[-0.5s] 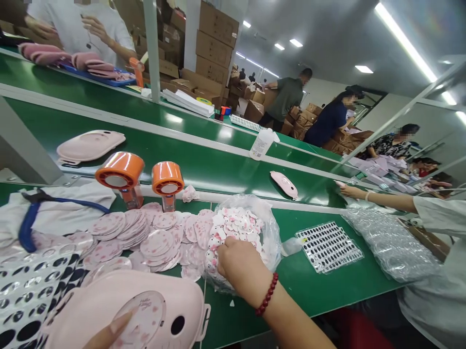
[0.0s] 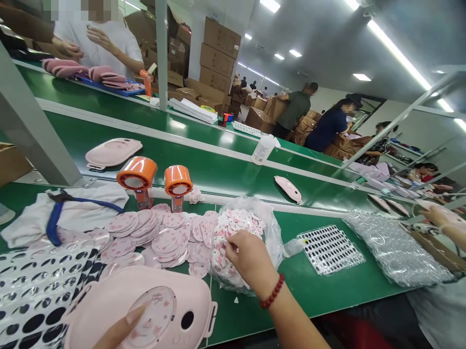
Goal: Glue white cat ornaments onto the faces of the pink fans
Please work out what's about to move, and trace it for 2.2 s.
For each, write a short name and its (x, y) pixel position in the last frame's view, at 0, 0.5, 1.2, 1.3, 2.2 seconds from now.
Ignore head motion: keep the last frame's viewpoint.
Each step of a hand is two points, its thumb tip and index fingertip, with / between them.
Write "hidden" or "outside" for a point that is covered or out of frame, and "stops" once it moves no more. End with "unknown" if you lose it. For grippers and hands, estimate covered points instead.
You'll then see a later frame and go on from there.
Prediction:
pink oval fan shell: hidden (121, 316) (126, 325) (135, 318) (215, 202)
white cat ornament: (228, 242) (127, 318) (137, 321) (143, 316) (226, 202)
right hand: (230, 245)/(227, 253) (132, 331)/(127, 314) (153, 305)/(165, 267) (157, 302)/(165, 271) (209, 225)/(237, 189)

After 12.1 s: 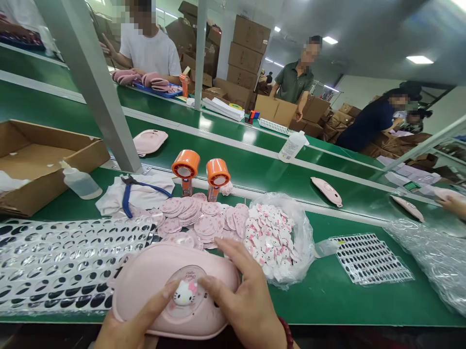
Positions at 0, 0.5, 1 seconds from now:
pink oval fan shell: (175, 289) (188, 280) (261, 173)
white cat ornament: (185, 292) (193, 281) (267, 174)
left hand: (178, 280)/(153, 252) (196, 280)/(175, 249) (169, 173)/(151, 155)
right hand: (202, 280)/(209, 249) (203, 282)/(213, 244) (257, 187)/(277, 173)

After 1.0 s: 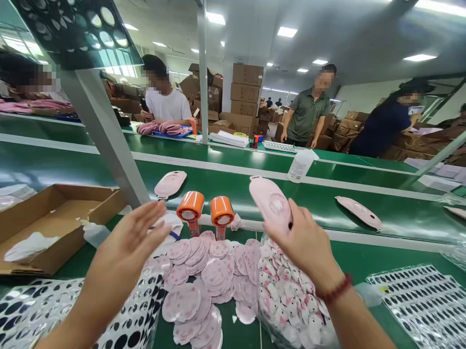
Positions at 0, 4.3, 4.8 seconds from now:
pink oval fan shell: (271, 205) (321, 212) (321, 212)
clear glue bottle with yellow nozzle: (368, 295) (368, 295) outside
right hand: (268, 222)/(288, 202) (365, 291)/(391, 288) outside/(330, 324)

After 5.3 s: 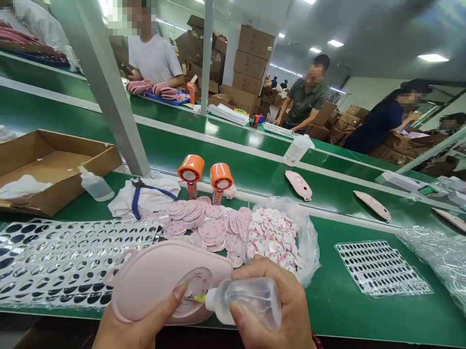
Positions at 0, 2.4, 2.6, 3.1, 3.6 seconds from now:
pink oval fan shell: (172, 282) hidden (194, 287) (185, 293) (186, 294)
clear glue bottle with yellow nozzle: (245, 302) (330, 252) stops
white cat ornament: hidden (223, 276) (204, 284) (194, 293) (195, 300)
right hand: (233, 310)/(234, 290) (228, 277)/(220, 273) (212, 284)/(202, 283) (200, 299)/(194, 288) (201, 309)/(194, 298)

